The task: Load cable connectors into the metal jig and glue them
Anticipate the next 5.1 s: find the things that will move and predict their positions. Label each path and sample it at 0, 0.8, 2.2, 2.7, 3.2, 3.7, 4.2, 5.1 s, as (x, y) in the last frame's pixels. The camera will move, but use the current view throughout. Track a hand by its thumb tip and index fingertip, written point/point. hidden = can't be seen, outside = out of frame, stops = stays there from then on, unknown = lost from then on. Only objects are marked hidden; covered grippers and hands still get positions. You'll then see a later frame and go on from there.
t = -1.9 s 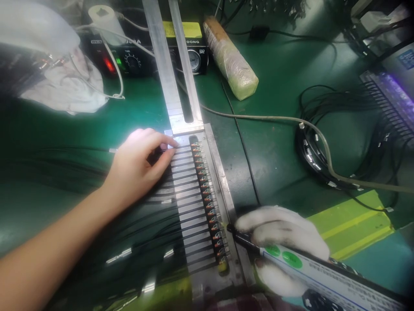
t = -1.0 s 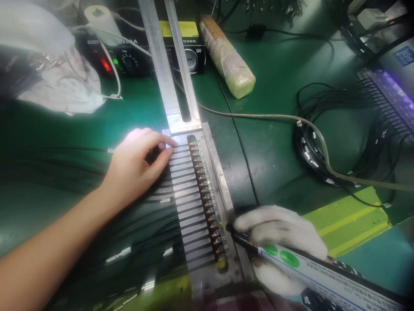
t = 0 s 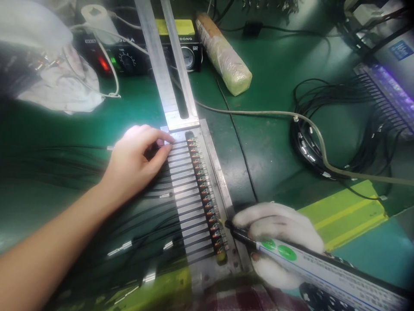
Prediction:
glue dispenser pen: (308, 266) (310, 267) (309, 280) (312, 284) (309, 278) (316, 295) (318, 297) (314, 292)
right hand: (253, 244)/(249, 244) (256, 250)/(251, 248) (260, 262)/(254, 258) (262, 269)/(256, 263) (257, 260)/(254, 255) (259, 277)/(256, 269) (258, 286)/(257, 274) (258, 280)/(256, 269)

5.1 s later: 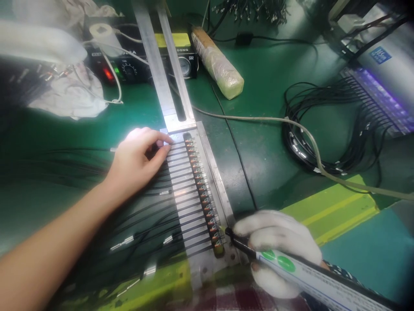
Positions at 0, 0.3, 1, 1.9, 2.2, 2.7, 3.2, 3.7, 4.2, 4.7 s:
glue dispenser pen: (299, 271) (309, 290) (309, 291) (307, 287) (307, 286) (314, 302) (316, 305) (315, 304) (314, 299) outside
left hand: (167, 146)/(173, 146) (167, 147)/(172, 146) (167, 146)/(172, 146) (167, 147)/(172, 147) (167, 147)/(172, 146) (168, 147)/(172, 145) (168, 146)/(172, 144) (168, 146)/(171, 145) (168, 146)/(172, 146) (173, 134)/(177, 137)
right hand: (251, 265)/(249, 254) (260, 285)/(256, 269) (258, 283)/(254, 271) (259, 280)/(255, 266) (256, 277)/(253, 264) (261, 290)/(256, 279) (263, 293)/(256, 283) (267, 292)/(259, 282) (259, 288)/(255, 274) (371, 151)/(348, 149)

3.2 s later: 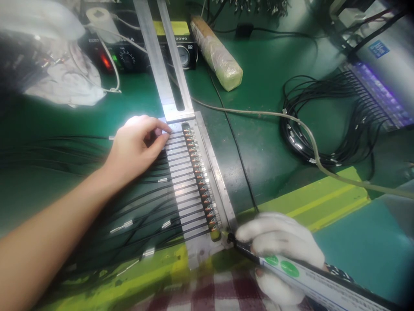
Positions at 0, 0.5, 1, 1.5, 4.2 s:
glue dispenser pen: (304, 276) (303, 275) (303, 271) (401, 144) hidden
plastic-wrapped yellowish block: (217, 54) (217, 54) (217, 54) (217, 54) (215, 143)
left hand: (166, 135)/(170, 134) (166, 134)/(169, 134) (166, 135)/(170, 135) (170, 122)/(175, 126) (172, 186)/(180, 163)
right hand: (255, 268)/(249, 259) (259, 268)/(252, 259) (252, 265)/(248, 251) (359, 130)/(338, 129) (218, 116)/(199, 119)

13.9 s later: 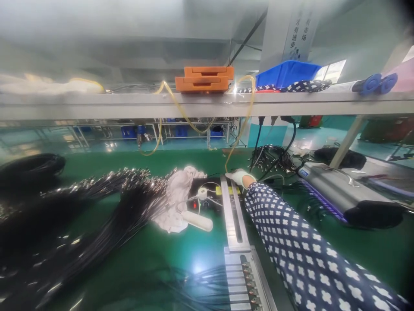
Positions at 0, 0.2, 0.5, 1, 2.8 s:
black cable bundle with connectors: (175, 275) (175, 275) (176, 284) (183, 294) outside
right hand: (226, 172)/(229, 171) (234, 175)/(236, 173) (255, 259)/(252, 253) (262, 267)/(259, 264) (264, 270)/(259, 262)

